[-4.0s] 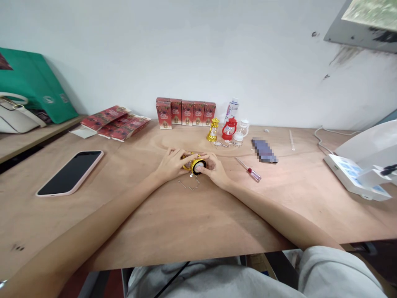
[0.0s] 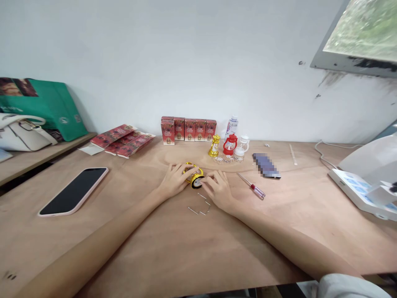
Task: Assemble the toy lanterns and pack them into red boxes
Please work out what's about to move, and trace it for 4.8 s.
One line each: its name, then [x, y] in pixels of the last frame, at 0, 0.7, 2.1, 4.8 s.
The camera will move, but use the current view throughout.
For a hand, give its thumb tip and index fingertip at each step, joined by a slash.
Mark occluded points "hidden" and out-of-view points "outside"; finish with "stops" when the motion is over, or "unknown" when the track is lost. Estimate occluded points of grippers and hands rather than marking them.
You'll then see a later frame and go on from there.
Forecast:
gold toy lantern: [195, 177] [194, 176] [195, 170] [187, 171]
thin wire lantern handle: [200, 209] [200, 209] [200, 209] [206, 179]
left hand: [187, 177]/[198, 169] [185, 178]/[198, 169] [190, 173]/[190, 159] unknown
right hand: [203, 182]/[201, 184] [203, 183]/[201, 184] [201, 186]/[202, 184] [215, 175]/[209, 175]

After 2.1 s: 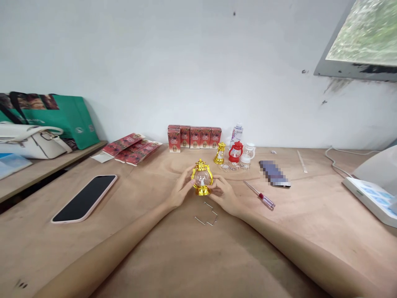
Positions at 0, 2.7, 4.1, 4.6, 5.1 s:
gold toy lantern: [202, 178] [193, 179] [197, 184] stops
thin wire lantern handle: [207, 217] [213, 187] [213, 164] [213, 166] [210, 167]
right hand: [208, 194]/[209, 192] [222, 184]/[216, 183] [211, 164]/[211, 166] stops

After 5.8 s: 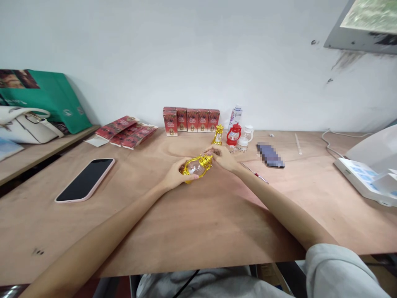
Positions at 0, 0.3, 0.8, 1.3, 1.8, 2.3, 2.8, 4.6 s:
gold toy lantern: [197, 167] [197, 168] [196, 167] [197, 168] [187, 158] [196, 161] [208, 154] [210, 151]
thin wire lantern handle: [209, 152] [210, 153] [208, 151] [209, 153] [200, 155] hidden hidden hidden
red cardboard lantern box: [138, 135] [138, 135] [138, 135] [138, 135] [138, 135] [138, 135] [138, 135] [178, 167]
left hand: [200, 177]/[197, 161] [200, 179]/[198, 163] [200, 176]/[197, 161] [200, 178]/[198, 162] [193, 163]/[187, 157] [199, 176]/[197, 159] [139, 148]/[136, 143] [169, 150]/[174, 152]
right hand: [208, 154]/[204, 155] [208, 154]/[205, 156] [210, 150]/[205, 151] [210, 152]/[205, 153] [202, 157]/[199, 155] [194, 167]/[195, 159] [204, 158]/[210, 149] [191, 180]/[188, 167]

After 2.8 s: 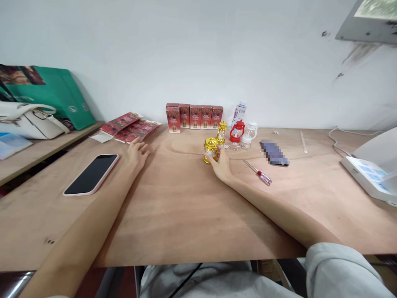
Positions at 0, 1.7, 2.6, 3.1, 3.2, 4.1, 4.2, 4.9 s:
red cardboard lantern box: [143, 130] [181, 163] [194, 163] [190, 159] [189, 159] [192, 161] stops
left hand: [143, 144]/[140, 139] [172, 146]/[177, 148] [197, 175]/[196, 158] [192, 170]/[186, 148] [192, 170]/[185, 148] [192, 171]/[192, 163] [192, 171]/[193, 165] [193, 170]/[195, 162]
right hand: [207, 154]/[213, 146] [194, 176]/[191, 163] [195, 175]/[203, 154] [199, 173]/[203, 157] [199, 172]/[199, 158] [197, 173]/[196, 161] [198, 173]/[198, 164] [199, 171]/[197, 169]

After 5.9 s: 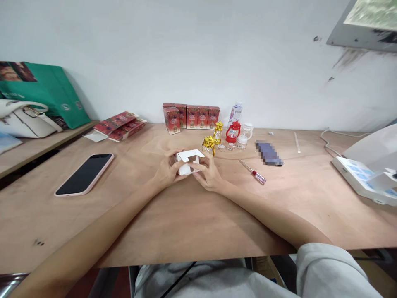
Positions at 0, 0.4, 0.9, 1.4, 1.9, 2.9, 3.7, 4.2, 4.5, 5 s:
red cardboard lantern box: [189, 161] [189, 161] [178, 159] [180, 158] [178, 158] [173, 154] [171, 154] [176, 153] [181, 155] [184, 156]
left hand: [189, 171]/[188, 160] [189, 171]/[186, 160] [189, 167]/[189, 160] [190, 172]/[190, 150] [188, 165]/[189, 156] [188, 164]/[189, 155] [182, 158]/[185, 156] [183, 159]/[185, 158] [182, 159]/[184, 154] [195, 174]/[199, 159]
right hand: [194, 173]/[189, 165] [195, 170]/[202, 165] [192, 168]/[196, 156] [196, 170]/[191, 174] [191, 172]/[185, 163] [194, 166]/[191, 163] [190, 174]/[191, 169] [195, 164]/[192, 159] [198, 161]/[204, 144] [202, 159]/[197, 154]

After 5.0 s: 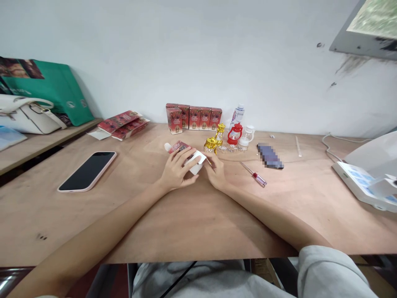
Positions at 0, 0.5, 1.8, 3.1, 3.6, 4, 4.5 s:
right hand: [204, 160]/[199, 154] [207, 161]/[198, 155] [201, 164]/[195, 153] [199, 166]/[199, 160] [196, 166]/[200, 154] [195, 167]/[198, 159] [197, 164]/[197, 159]

